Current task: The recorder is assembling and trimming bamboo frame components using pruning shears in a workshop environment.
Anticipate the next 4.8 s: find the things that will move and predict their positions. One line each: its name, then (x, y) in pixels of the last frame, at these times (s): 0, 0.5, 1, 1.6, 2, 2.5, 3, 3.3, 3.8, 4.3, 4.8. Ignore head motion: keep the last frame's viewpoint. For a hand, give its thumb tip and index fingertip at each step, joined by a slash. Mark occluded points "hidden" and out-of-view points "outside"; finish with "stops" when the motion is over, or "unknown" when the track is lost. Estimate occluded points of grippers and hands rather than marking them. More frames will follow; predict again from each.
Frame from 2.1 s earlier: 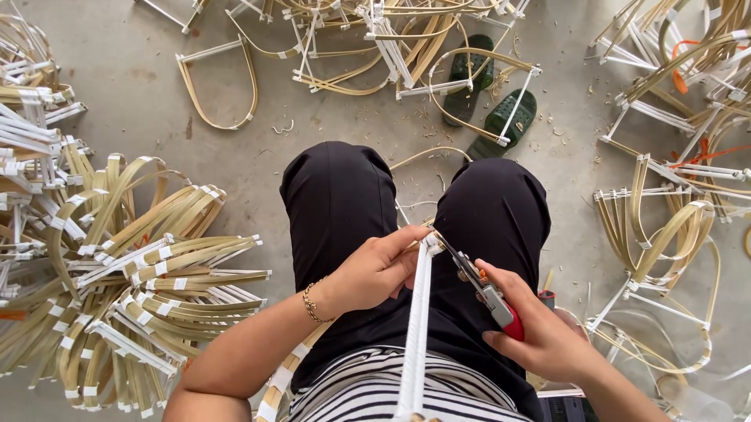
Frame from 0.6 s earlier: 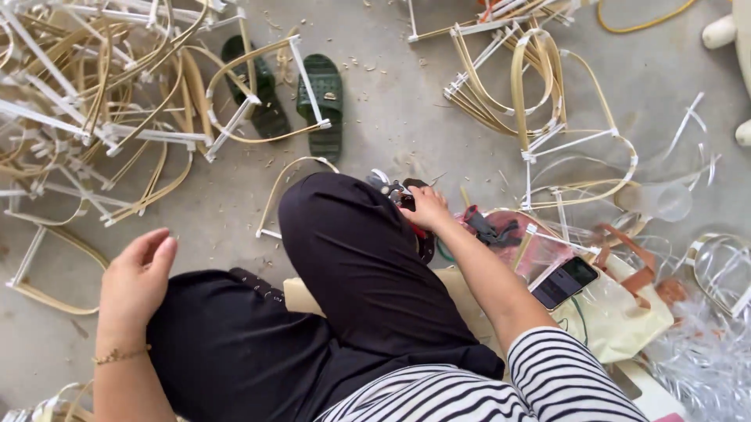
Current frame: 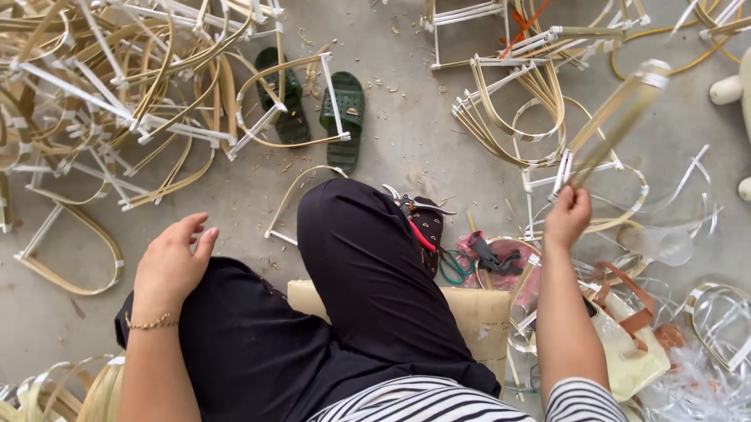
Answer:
U-shaped bamboo frame with white crossbar: (610, 129) (495, 87) (343, 237) (320, 261) (366, 257) (344, 270) (344, 274) (355, 280) (355, 254) hidden hidden
U-shaped bamboo frame with white crossbar: (516, 100) (516, 100) (516, 100) (516, 100) (516, 100) (516, 100) (516, 100) (516, 100) (516, 100) (516, 100) (490, 110)
left hand: (214, 233)/(204, 218) (252, 249)/(191, 194) (255, 283)/(255, 262) outside/(261, 396) (271, 343)/(213, 315) (215, 289)/(191, 250) (220, 293)/(219, 257) (239, 323)/(227, 289) (255, 244)/(256, 234) (227, 203)/(228, 194) (265, 213)/(259, 202)
right hand: (565, 187)/(563, 190) (523, 200)/(515, 204) (397, 270)/(388, 212) (422, 208)/(393, 178) (420, 202)/(397, 236) (422, 253)/(399, 275) (437, 295)/(408, 305) (436, 244)/(416, 272) (437, 212)/(412, 217) (468, 145)/(479, 126) (463, 151)/(470, 155)

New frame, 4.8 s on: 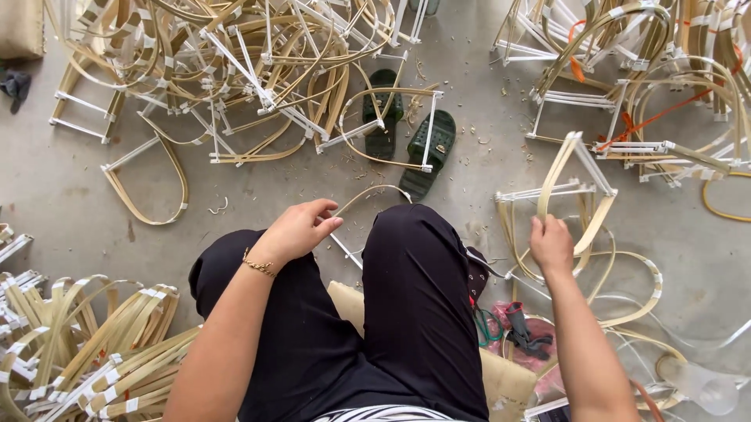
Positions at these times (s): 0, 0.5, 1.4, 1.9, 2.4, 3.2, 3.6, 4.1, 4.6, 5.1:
U-shaped bamboo frame with white crossbar: (575, 193) (373, 269) (367, 345) (364, 344) (493, 374) hidden hidden hidden hidden hidden
U-shaped bamboo frame with white crossbar: (537, 229) (537, 229) (537, 229) (537, 229) (537, 229) (537, 229) (532, 227) (617, 222) (428, 270) (448, 242)
left hand: (340, 221)/(335, 207) (288, 206)/(316, 237) (301, 274)/(311, 250) (300, 267)/(312, 255) (346, 375)/(352, 347) (291, 200)/(294, 194) (293, 210)/(292, 205) (311, 212)/(310, 205) (384, 232)/(396, 215) (380, 248)/(391, 246)
right hand: (532, 221)/(536, 227) (401, 333)/(403, 301) (438, 381)/(436, 330) (435, 392)/(438, 345) (543, 298)/(561, 254) (492, 258)/(498, 248) (559, 251)/(572, 237) (598, 260)/(600, 249) (500, 402)/(486, 375) (505, 347)/(485, 341)

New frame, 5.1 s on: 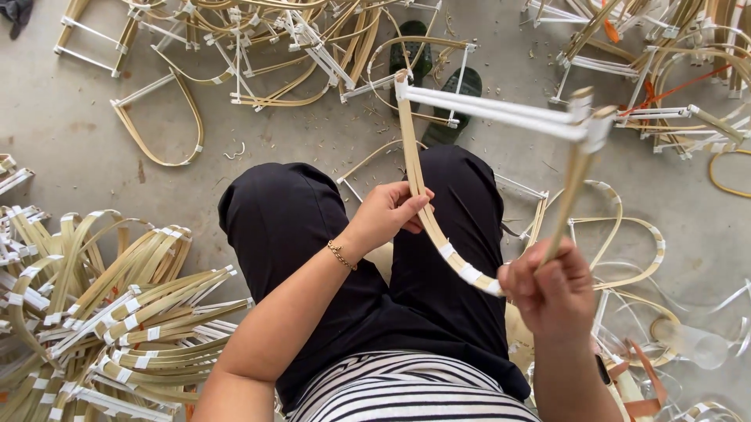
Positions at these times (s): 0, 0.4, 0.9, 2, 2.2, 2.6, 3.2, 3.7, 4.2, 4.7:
red-handled pruning shears: (511, 218) (511, 218) (511, 218) (511, 218) (511, 218) (511, 218) (511, 218) (499, 208) (505, 245) (408, 304)
U-shaped bamboo frame with white crossbar: (499, 182) (436, 216) (464, 216) (463, 254) (449, 255) (391, 311) (338, 262) (380, 301) (381, 340) (359, 364)
U-shaped bamboo frame with white crossbar: (519, 213) (519, 213) (519, 213) (519, 213) (519, 213) (519, 213) (559, 186) stops
left hand: (423, 194)/(432, 195) (375, 153)/(386, 157) (401, 216)/(381, 181) (406, 231)/(399, 198) (394, 305)/(398, 252) (435, 231)/(454, 213) (394, 204)/(407, 210) (417, 224)/(428, 226) (410, 245)/(427, 240) (375, 267)/(393, 254)
right hand: (556, 271)/(535, 267) (499, 293)/(484, 291) (524, 229)/(512, 208) (582, 231)/(539, 242) (518, 244)/(496, 224) (490, 230)/(483, 213) (517, 244)/(532, 224) (473, 237)/(488, 225) (490, 304)/(490, 279) (451, 330)/(448, 314)

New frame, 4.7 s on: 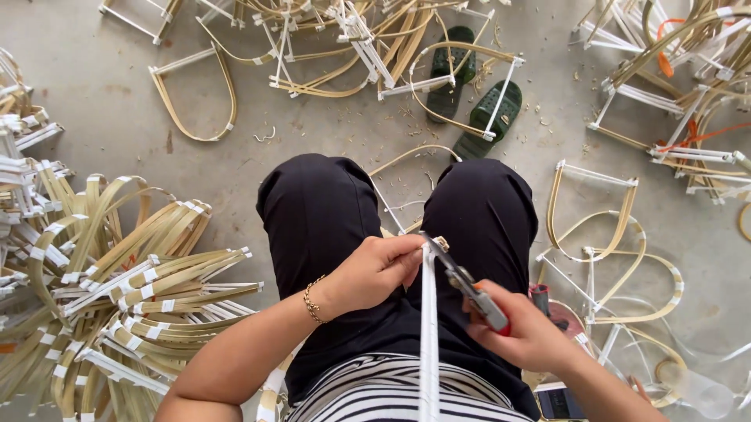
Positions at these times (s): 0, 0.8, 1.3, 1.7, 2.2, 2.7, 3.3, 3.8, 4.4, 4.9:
red-handled pruning shears: (472, 293) (448, 282) (545, 221) (547, 229) (552, 241) stops
U-shaped bamboo frame with white crossbar: (390, 346) (372, 347) (346, 314) outside hidden hidden hidden hidden hidden hidden
U-shaped bamboo frame with white crossbar: (590, 211) (590, 211) (590, 211) (590, 211) (600, 210) (611, 131) (550, 145) (542, 171) (577, 263) (496, 238)
left hand: (422, 253)/(441, 244) (413, 257)/(430, 256) (396, 201)/(417, 205) (326, 41)/(330, 44) (381, 124)/(392, 128) (499, 182)/(492, 157) (434, 176)/(447, 156) (438, 191)/(447, 170) (447, 278)/(473, 237) (424, 172)/(422, 132)
right hand: (479, 329)/(478, 312) (471, 321)/(468, 254) (500, 272)/(503, 233) (510, 246)/(522, 229) (540, 251)/(547, 244) (634, 246)/(654, 203) (537, 290)/(546, 264) (520, 312)/(523, 293) (554, 247)/(553, 223) (506, 276)/(502, 251)

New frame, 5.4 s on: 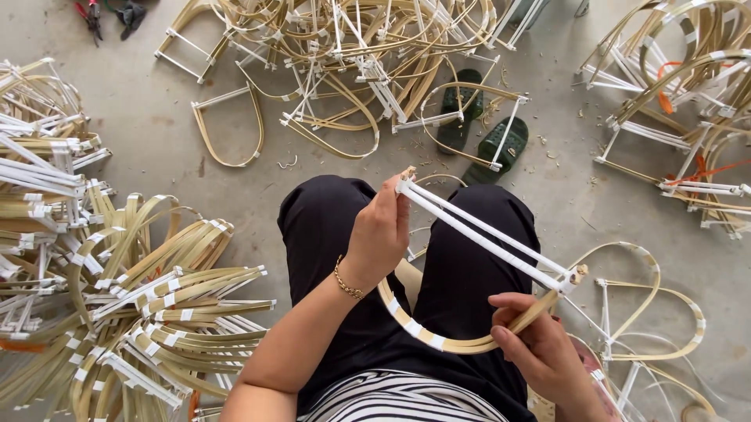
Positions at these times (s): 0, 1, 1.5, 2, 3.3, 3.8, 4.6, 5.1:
red-handled pruning shears: (551, 274) (551, 274) (551, 274) (551, 274) (559, 278) (503, 308) (525, 269) (497, 288)
U-shaped bamboo frame with white crossbar: (472, 267) (462, 314) (425, 322) (416, 332) (344, 275) (373, 345) (281, 163) (292, 126)
left hand: (408, 195)/(404, 174) (515, 239)/(532, 224) (513, 384)/(532, 359) (507, 395)/(508, 378) (462, 248)/(470, 234) (457, 266)/(471, 262) (350, 106)/(361, 128) (382, 164)/(381, 155)
right hand: (498, 332)/(494, 300) (573, 272)/(548, 262) (540, 342)/(540, 374) (518, 399)/outside (536, 310)/(533, 283) (514, 359)/(502, 281) (518, 315)/(509, 281) (504, 277)/(514, 270)

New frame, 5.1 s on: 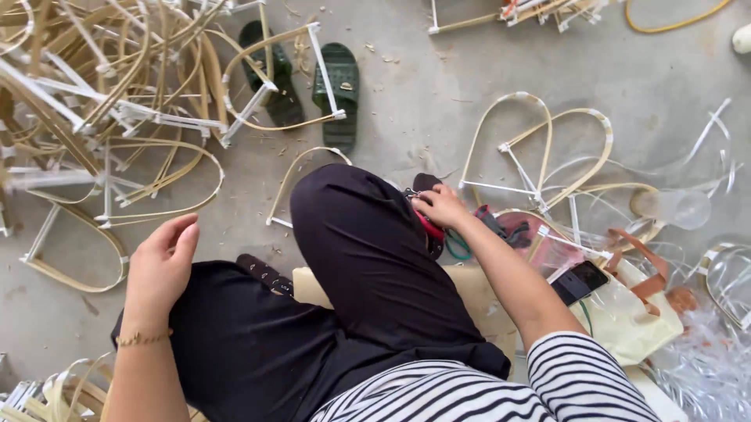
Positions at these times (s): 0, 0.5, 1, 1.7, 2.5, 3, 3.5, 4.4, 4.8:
U-shaped bamboo frame with white crossbar: (104, 242) (86, 200) stops
U-shaped bamboo frame with white crossbar: (508, 147) (460, 147) (361, 232) (291, 259) (423, 272) (356, 245) (365, 266) (320, 313) (182, 388)
left hand: (195, 229)/(193, 216) (265, 222)/(240, 185) (262, 230)/(255, 194) (233, 263)/(241, 234) outside/(260, 386) (291, 390)/(253, 330) (292, 364)/(278, 301) (216, 275)/(230, 272) (232, 267)/(251, 255)
right hand: (420, 204)/(426, 188) (459, 164)/(458, 169) (511, 219)/(445, 182) (389, 329)/(385, 318) (429, 277)/(396, 228) (443, 214)/(403, 208) (455, 197)/(432, 217) (404, 350)/(387, 332) (426, 202)/(425, 167)

